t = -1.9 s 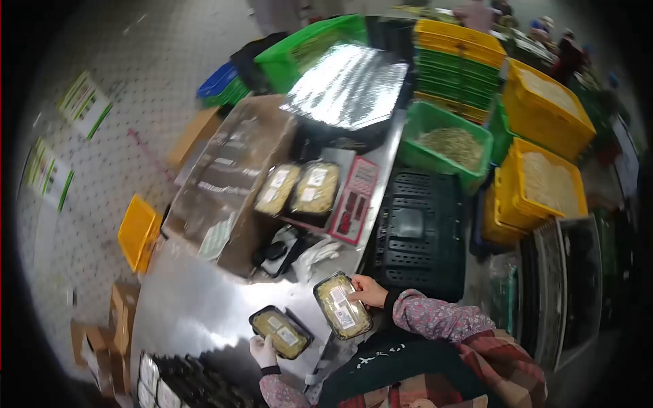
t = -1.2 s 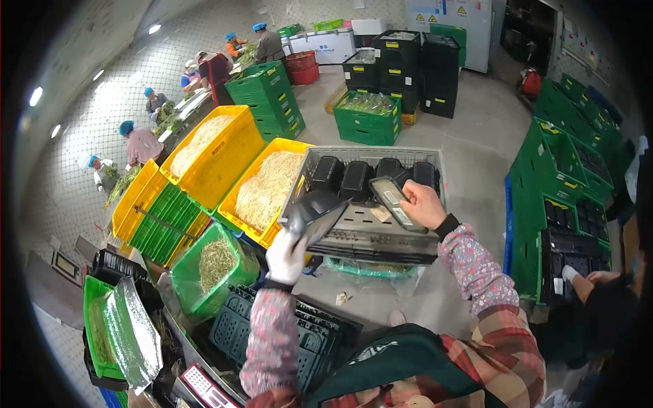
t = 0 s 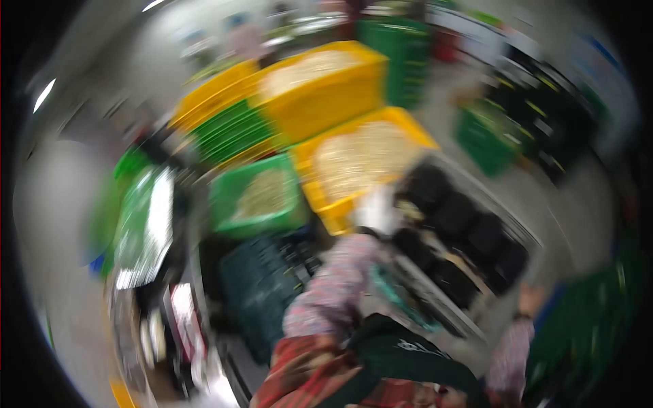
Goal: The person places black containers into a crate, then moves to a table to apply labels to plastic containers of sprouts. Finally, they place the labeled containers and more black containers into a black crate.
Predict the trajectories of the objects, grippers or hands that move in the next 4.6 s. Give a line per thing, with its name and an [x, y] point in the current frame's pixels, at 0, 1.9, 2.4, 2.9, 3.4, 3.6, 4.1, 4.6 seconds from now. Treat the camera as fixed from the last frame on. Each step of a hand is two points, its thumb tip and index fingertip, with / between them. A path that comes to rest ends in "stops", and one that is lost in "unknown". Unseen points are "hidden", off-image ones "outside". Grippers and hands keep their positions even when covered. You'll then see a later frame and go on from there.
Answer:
gray plastic crate: [457, 243] hidden [570, 312] [562, 283] [555, 266] [553, 260] [537, 257] [536, 255]

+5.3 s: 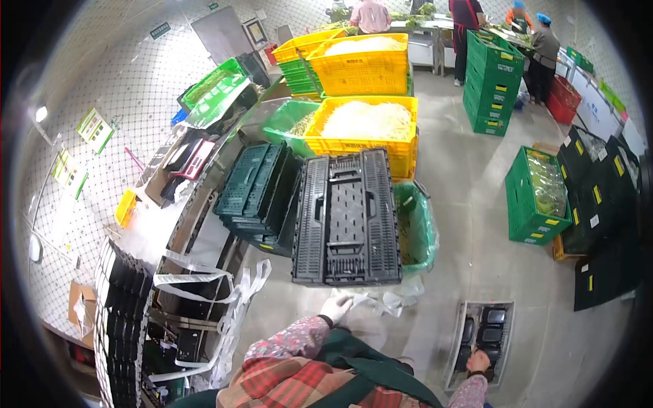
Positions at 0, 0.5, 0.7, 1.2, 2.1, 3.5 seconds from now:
black folding crate: [346, 216] [359, 222] [349, 214] [356, 219] [355, 217] [345, 204]
left hand: [351, 301]/[351, 296] [329, 216]/[332, 210] [307, 201]/[302, 201] [321, 185]/[337, 183] [332, 160]/[334, 158] [339, 144]/[350, 145]
right hand: [475, 353]/[476, 350] [358, 221]/[373, 202] [376, 208]/[385, 197] [350, 212]/[361, 206] [329, 231]/[333, 232] [348, 251]/[361, 244]

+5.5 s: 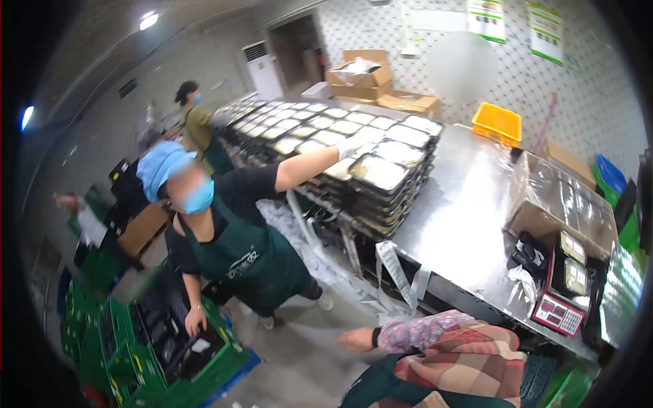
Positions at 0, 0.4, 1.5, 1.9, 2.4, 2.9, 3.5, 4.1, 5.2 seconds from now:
black tray of sprouts: hidden hidden hidden [345, 196] outside hidden hidden hidden hidden
black tray of sprouts: [421, 126] [421, 126] [408, 132] [284, 182] outside outside hidden hidden hidden
left hand: [254, 406]/[235, 403] [336, 320]/[332, 308] [334, 313]/[332, 309] [318, 338]/[280, 336] unknown
right hand: [349, 351]/[335, 341] [438, 246]/[439, 242] [426, 119]/[428, 118] [321, 156]/[310, 147] outside outside outside [376, 371]/[378, 370] [426, 345]/[431, 340]

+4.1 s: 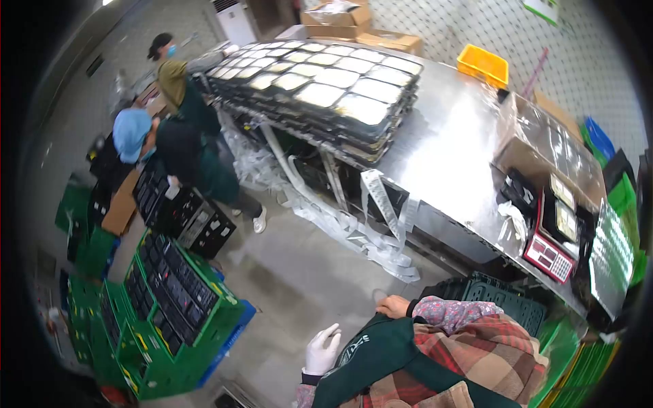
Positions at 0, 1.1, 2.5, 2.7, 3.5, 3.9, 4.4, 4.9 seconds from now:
strip of white labels: hidden [377, 189] [305, 174] [289, 167] [338, 118] [345, 105] [331, 96] [341, 93]
left hand: [337, 336]/[335, 326] [369, 184]/[369, 187] [308, 174]/[310, 165] [287, 163]/[290, 157] [338, 114]/[345, 110] [352, 107]/[342, 90] [327, 89]/[329, 86] [345, 78]/[344, 79]
right hand: [376, 310]/[378, 310] [423, 281]/[428, 276] [365, 104]/[366, 105] [366, 102]/[371, 105] [341, 101]/[339, 94] [350, 97]/[352, 96] [385, 84]/[389, 88] [353, 73]/[355, 70]

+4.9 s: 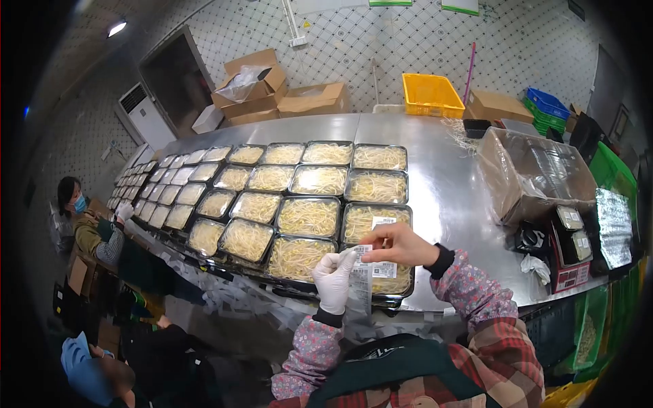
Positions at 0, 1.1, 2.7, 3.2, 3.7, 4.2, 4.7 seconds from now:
strip of white labels: [358, 286] [250, 366] [247, 352] [274, 328] [305, 298] [298, 323] [299, 331]
white printed label: [362, 252] [384, 186] stops
white printed label: hidden hidden hidden hidden hidden [304, 314] [300, 258]
left hand: [351, 256]/[348, 257] [213, 373]/[209, 362] [208, 359]/[204, 345] unknown
right hand: [369, 254]/[365, 241] [387, 196]/[390, 197] [391, 151]/[393, 151] unknown

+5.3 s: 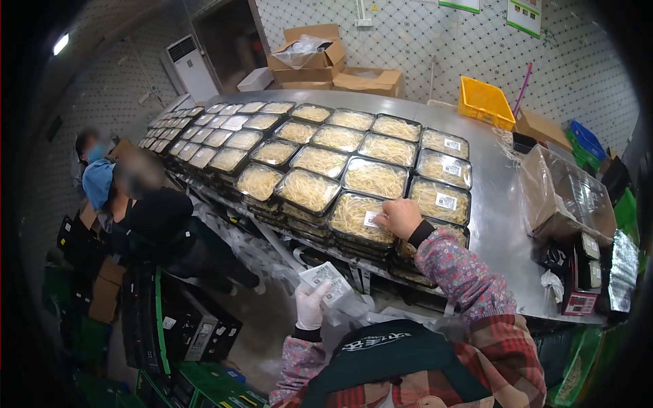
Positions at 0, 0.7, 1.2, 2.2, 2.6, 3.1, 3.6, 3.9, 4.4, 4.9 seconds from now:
strip of white labels: [329, 287] [337, 271] [336, 269] [359, 247] [315, 236] [310, 215] [323, 194] [328, 173] [354, 168] [334, 171]
white printed label: hidden hidden hidden hidden hidden [322, 203] [396, 142] [394, 154] stops
white printed label: hidden hidden hidden hidden hidden hidden hidden hidden [362, 130] [402, 126]
left hand: [328, 283]/[327, 273] [339, 270]/[338, 259] [338, 268]/[338, 257] [368, 250]/[352, 226] [309, 230]/[304, 217] [311, 204]/[312, 202] [328, 177]/[330, 164] [332, 149]/[335, 145] [361, 148]/[362, 145] [335, 147]/[338, 143]
right hand: [378, 220]/[387, 213] [377, 236]/[373, 223] [387, 247]/[389, 243] [395, 171]/[395, 172] [391, 178]/[396, 172] [317, 197]/[322, 195] [396, 134]/[398, 137] [397, 147]/[402, 143] [371, 129]/[372, 133] [407, 127]/[412, 125]

